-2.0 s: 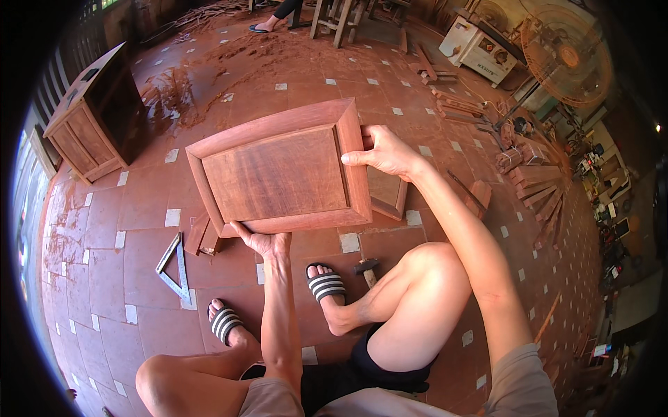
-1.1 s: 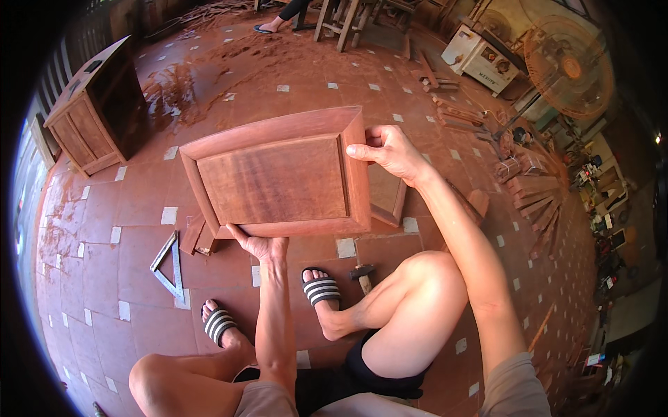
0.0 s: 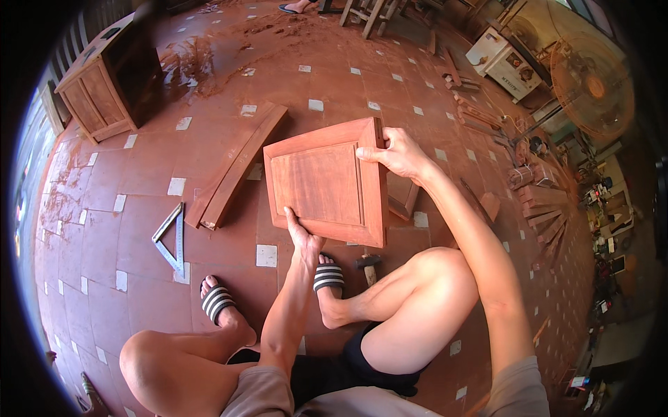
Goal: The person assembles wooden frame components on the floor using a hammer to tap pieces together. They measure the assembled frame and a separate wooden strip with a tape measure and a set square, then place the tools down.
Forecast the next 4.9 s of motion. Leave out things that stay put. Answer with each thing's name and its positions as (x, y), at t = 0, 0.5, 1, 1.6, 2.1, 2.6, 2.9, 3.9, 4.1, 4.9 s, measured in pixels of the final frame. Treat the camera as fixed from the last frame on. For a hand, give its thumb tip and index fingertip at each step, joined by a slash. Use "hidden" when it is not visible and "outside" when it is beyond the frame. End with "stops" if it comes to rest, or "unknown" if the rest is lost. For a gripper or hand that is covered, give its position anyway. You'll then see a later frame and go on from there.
framed wooden door panel with dark grain: (324, 185) (311, 170) (282, 155) (276, 155) (278, 158) (279, 156) (280, 158) (302, 178) (296, 179) (312, 194)
hammer with wooden handle: (371, 274) (371, 274) (363, 261) (400, 218) (388, 213) (395, 205) (403, 184) (389, 129) (384, 142) (407, 198)
left hand: (282, 205)/(302, 196) (258, 187)/(273, 175) (235, 183)/(244, 171) (232, 185)/(241, 174) (233, 186)/(242, 174) (236, 188)/(246, 176) (236, 190)/(247, 176) (264, 195)/(258, 178) (266, 195)/(252, 177) (284, 200)/(278, 191)
right hand: (359, 155)/(365, 147) (392, 165)/(389, 157) (368, 307)/(374, 304) (383, 242)/(388, 248) (374, 236)/(378, 236) (378, 227)/(386, 227) (386, 206)/(393, 206) (386, 142)/(395, 137) (380, 154)/(390, 150) (388, 208)/(402, 211)

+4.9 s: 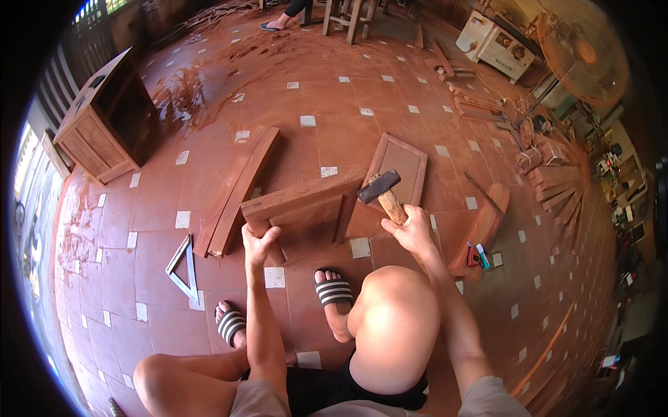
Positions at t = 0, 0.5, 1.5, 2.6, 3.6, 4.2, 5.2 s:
framed wooden door panel with dark grain: (305, 215) (308, 223) (309, 221) (311, 221) (318, 223) (284, 246) (303, 248)
hammer with wooden handle: (395, 210) (391, 212) (397, 209) (401, 202) (374, 178) (415, 204) (378, 213)
left hand: (277, 225)/(272, 216) (263, 193)/(265, 204) (251, 197)/(256, 191) (256, 196)/(261, 192) (288, 229)/(280, 214) (331, 220)/(304, 217) (345, 230)/(329, 224)
right hand: (383, 219)/(399, 220) (379, 209)/(389, 219) (388, 211)/(398, 212) (390, 208)/(396, 208) (357, 186)/(367, 180) (396, 210)/(410, 217) (364, 220)/(373, 209)

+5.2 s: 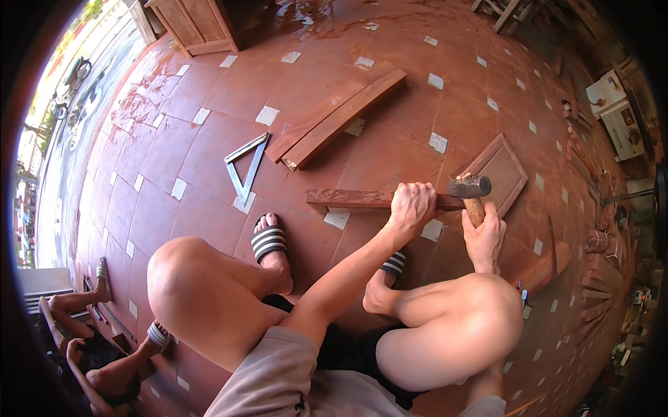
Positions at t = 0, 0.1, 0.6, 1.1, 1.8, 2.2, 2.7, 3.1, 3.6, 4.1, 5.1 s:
framed wooden door panel with dark grain: (382, 201) (377, 199) (378, 203) (359, 198) (408, 198) (435, 166) (476, 208) (508, 187) (501, 182) stops
hammer with wooden handle: (475, 211) (458, 210) (394, 207) (444, 208) (446, 256) (445, 268) (445, 268) (445, 268) (445, 269) (440, 250) (401, 174)
left hand: (434, 207)/(423, 193) (435, 203)/(430, 189) (435, 210)/(431, 198) (421, 208)/(414, 193) (377, 208)/(360, 192) (416, 169)/(402, 173) (434, 184)/(428, 193) (390, 162)/(389, 168) (385, 162)/(384, 166) (340, 154)/(344, 156) (299, 146)/(307, 145)
right hand: (465, 211)/(478, 206) (445, 211)/(457, 198) (362, 206)/(372, 192) (442, 217)/(454, 217) (448, 245)/(455, 242) (407, 248)/(393, 240) (466, 258)/(464, 243) (501, 211)/(498, 204) (446, 260)/(452, 261) (425, 293)/(434, 291) (515, 282)/(517, 288)

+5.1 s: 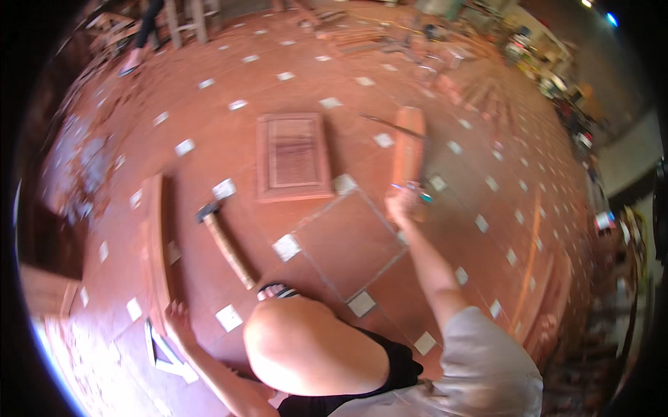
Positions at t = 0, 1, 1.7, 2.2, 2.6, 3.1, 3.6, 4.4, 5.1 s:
red tape measure: (408, 198) (179, 243) (203, 246) (225, 243) (236, 276) (217, 269) (229, 237) (220, 223) (164, 280)
long wooden strip: (157, 250) (157, 250) (157, 250) (157, 250) (157, 250) (157, 250) (156, 248) (197, 257) (149, 228)
left hand: (165, 308)/(169, 299) (169, 237)/(173, 238) (86, 339)/(92, 343) (129, 406)/(122, 401) outside (179, 408)/(171, 404) (182, 313)/(166, 314) (227, 281)/(228, 288) (196, 310)/(197, 268)
right hand: (393, 188)/(401, 188) (199, 247)/(186, 216) (220, 230)/(226, 230) (225, 245)/(230, 247) (237, 281)/(242, 282) (215, 272)/(219, 275) (226, 235)/(233, 238) (210, 208)/(219, 214) (164, 256)/(161, 254)

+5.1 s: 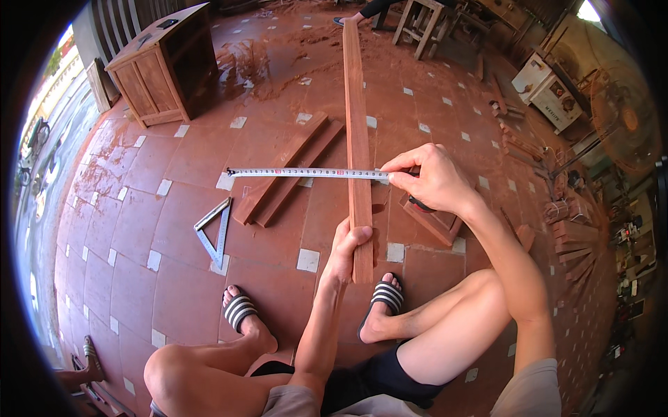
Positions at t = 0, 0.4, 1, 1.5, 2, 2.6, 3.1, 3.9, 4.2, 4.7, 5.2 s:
red tape measure: (420, 189) (431, 186) (438, 179) (442, 179) (439, 179) (440, 179) (441, 179) (451, 183) (452, 185) (449, 183) (448, 180)
long wooden strip: (358, 148) (361, 148) (372, 151) (375, 152) (369, 151) stops
left hand: (370, 227)/(377, 205) (370, 247)/(372, 204) (376, 253)/(377, 207) (378, 258)/(381, 210) (376, 260)/(378, 207) (376, 261)/(377, 205) (380, 260)/(378, 204) (374, 265)/(371, 204) stops
right hand: (397, 177)/(388, 172) (406, 172)/(391, 164) (416, 171)/(399, 162) (421, 170)/(403, 161) (418, 170)/(399, 160) (416, 168)/(398, 158) (417, 169)/(398, 159) (422, 168)/(402, 153) stops

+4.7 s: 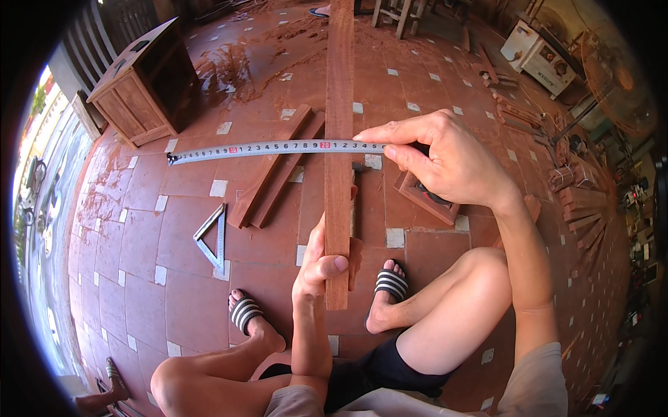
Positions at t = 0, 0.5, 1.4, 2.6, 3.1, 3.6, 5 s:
red tape measure: (422, 163) (421, 160) (377, 192) (394, 191) (401, 191) (395, 198) (378, 192)
long wooden strip: (339, 141) (336, 138) (310, 159) (272, 199) (275, 201) (278, 201) (298, 165)
left hand: (347, 262)/(351, 197) (347, 260)/(350, 196) (313, 220)/(317, 208) (242, 258)/(255, 249) (251, 258)/(255, 264) (248, 258)/(254, 262) (234, 176)/(236, 171)
right hand: (394, 150)/(366, 139) (390, 149)/(363, 138) (358, 182)/(337, 176) (371, 177)/(352, 169) (375, 177)/(354, 170) (364, 181)/(345, 175) (357, 174)/(341, 170)

